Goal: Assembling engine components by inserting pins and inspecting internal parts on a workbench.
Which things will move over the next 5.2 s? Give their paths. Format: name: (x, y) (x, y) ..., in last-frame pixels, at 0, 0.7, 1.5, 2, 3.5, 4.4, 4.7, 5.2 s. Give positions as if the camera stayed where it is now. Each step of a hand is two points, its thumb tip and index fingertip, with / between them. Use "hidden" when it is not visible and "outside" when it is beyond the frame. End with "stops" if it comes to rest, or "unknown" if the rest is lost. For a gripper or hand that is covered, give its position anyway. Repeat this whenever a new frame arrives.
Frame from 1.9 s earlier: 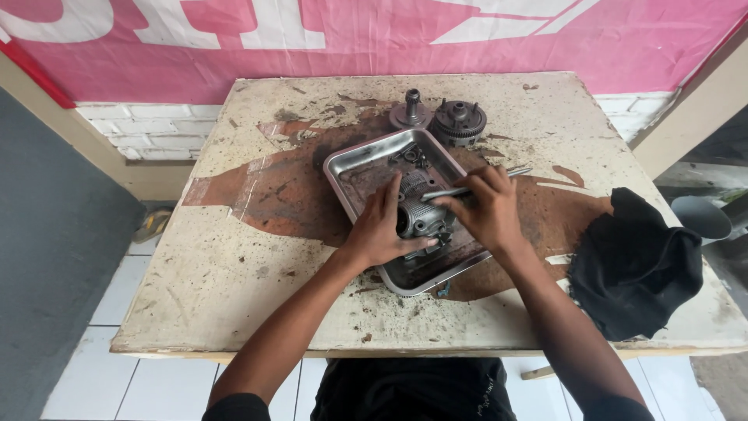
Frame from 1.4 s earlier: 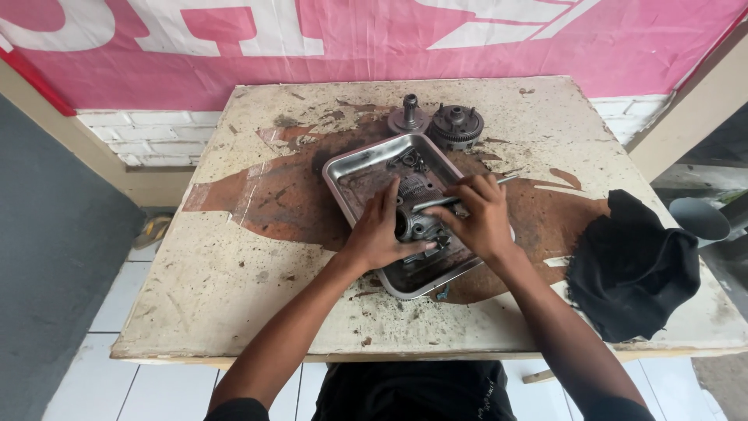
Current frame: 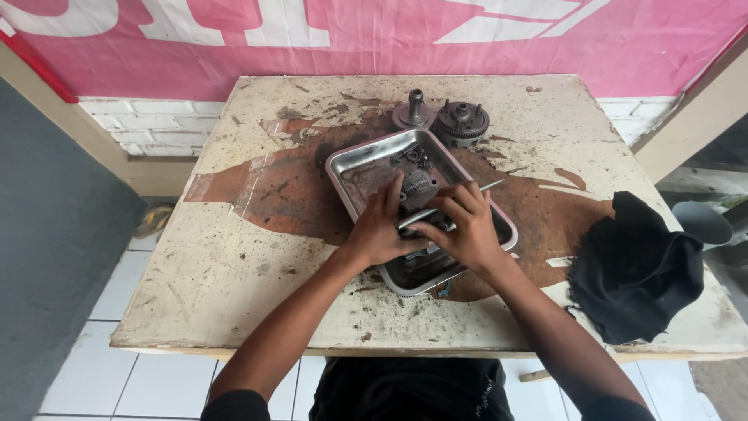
long thin metal file: (450, 203) (459, 192) (476, 187) (468, 191) (454, 196) (469, 193) (463, 191) (455, 198)
right hand: (412, 223)/(430, 208) (424, 210)/(440, 196) (431, 206)/(450, 192) (432, 206)/(449, 195) (421, 213)/(437, 200) (431, 205)/(449, 195) (426, 208)/(443, 196) (420, 213)/(435, 201)

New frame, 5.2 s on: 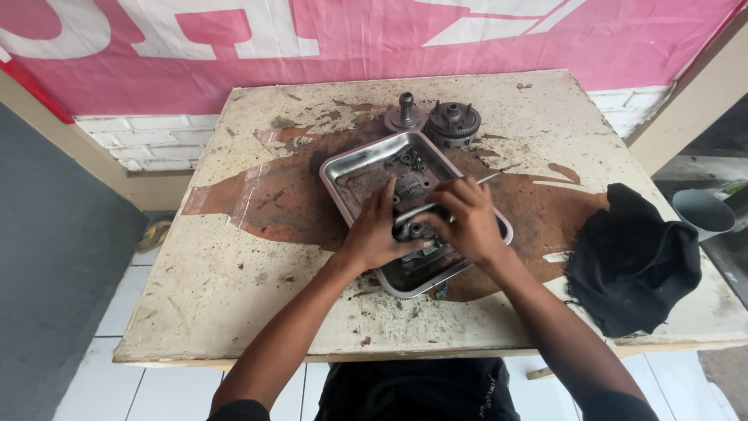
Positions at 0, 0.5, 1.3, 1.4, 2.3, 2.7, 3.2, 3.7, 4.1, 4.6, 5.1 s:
long thin metal file: (448, 198) (439, 205) (471, 178) (462, 187) (450, 192) (437, 206) (447, 196) (461, 188) (464, 183) (448, 194) (444, 197)
right hand: (414, 214)/(429, 201) (405, 222)/(420, 208) (432, 195)/(449, 183) (425, 202)/(441, 189) (418, 210)/(430, 197) (402, 221)/(417, 208) (417, 216)/(428, 204) (428, 205)/(441, 191) (430, 203)/(444, 189) (416, 215)/(428, 201) (407, 217)/(423, 202)

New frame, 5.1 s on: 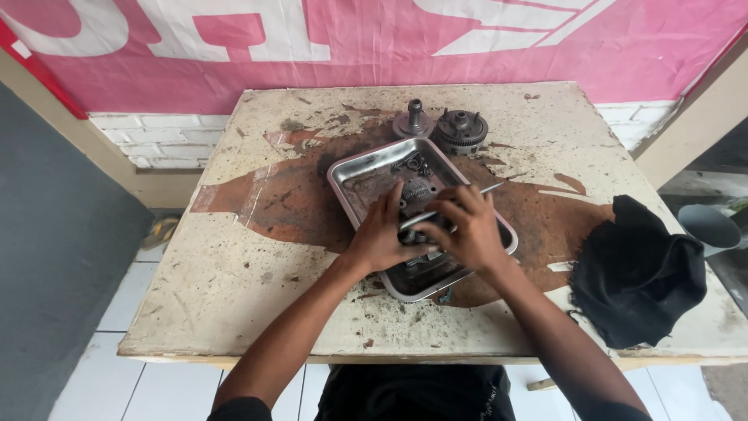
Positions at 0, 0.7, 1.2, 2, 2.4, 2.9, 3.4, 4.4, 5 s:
long thin metal file: (451, 205) (461, 197) (442, 211) (492, 187) (449, 206) (441, 212) (462, 197) (477, 190) (478, 188)
right hand: (414, 224)/(431, 209) (425, 213)/(441, 201) (409, 224)/(424, 212) (452, 193)/(468, 186) (416, 219)/(430, 209) (406, 225)/(420, 214) (427, 211)/(442, 201) (441, 200)/(458, 191) (440, 201)/(455, 191)

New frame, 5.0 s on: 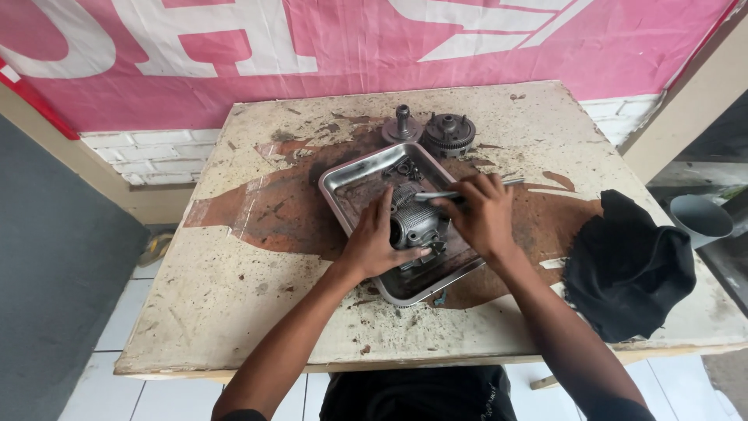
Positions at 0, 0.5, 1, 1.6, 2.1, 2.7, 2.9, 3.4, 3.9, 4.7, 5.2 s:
long thin metal file: (469, 189) (447, 202) (435, 209) (451, 200) (441, 205) (438, 207) (467, 190) (452, 197) (439, 208) (474, 185) (461, 194)
right hand: (431, 203)/(447, 193) (414, 217)/(428, 206) (403, 225)/(418, 213) (418, 216)/(432, 205) (409, 221)/(422, 210) (406, 224)/(420, 211) (432, 205)/(447, 194) (419, 215)/(433, 203) (408, 224)/(422, 211) (436, 201)/(452, 189) (425, 210)/(442, 199)

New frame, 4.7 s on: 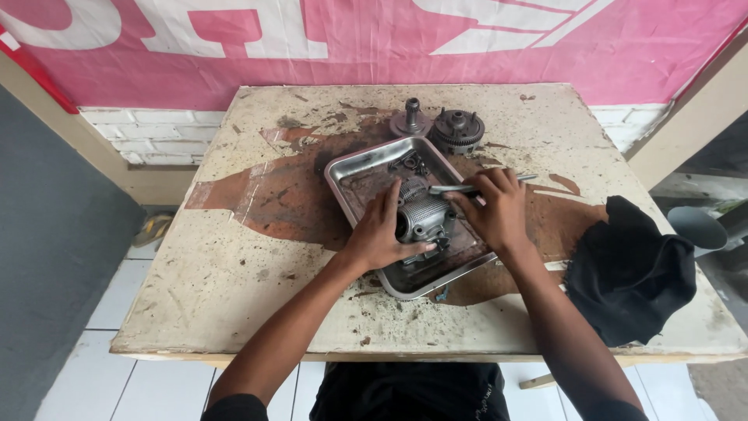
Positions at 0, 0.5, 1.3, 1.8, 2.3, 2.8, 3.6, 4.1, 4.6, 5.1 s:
long thin metal file: (482, 184) (469, 192) (463, 201) (471, 192) (477, 186) (467, 189) (449, 206) (474, 191) (469, 190) (463, 192)
right hand: (443, 198)/(460, 186) (432, 207)/(449, 196) (426, 213)/(437, 204) (439, 202)/(451, 191) (443, 197)/(457, 187) (435, 201)/(449, 190) (417, 219)/(430, 207) (440, 203)/(451, 194) (439, 204)/(451, 193) (435, 206)/(445, 196)

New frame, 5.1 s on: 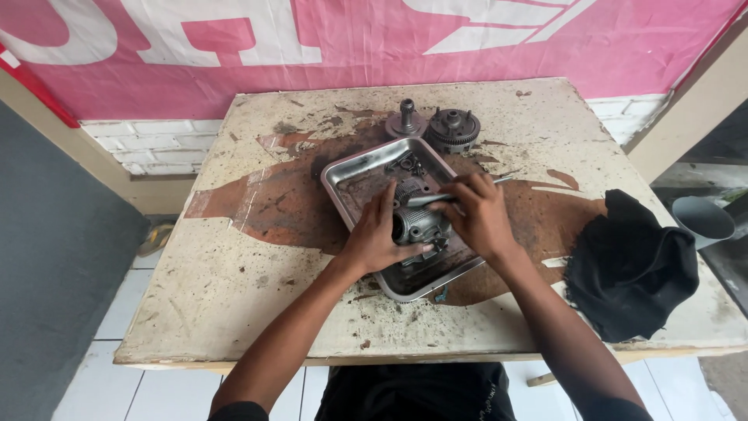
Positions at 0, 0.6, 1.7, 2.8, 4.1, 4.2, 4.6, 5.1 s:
long thin metal file: (459, 191) (464, 191) (447, 204) (451, 200) (464, 191) (460, 193) (468, 188) (457, 194)
right hand: (432, 206)/(442, 195) (435, 207)/(447, 195) (417, 216)/(427, 205) (423, 214)/(432, 202) (433, 205)/(446, 194) (430, 207)/(443, 196) (437, 202)/(449, 191) (428, 207)/(439, 197)

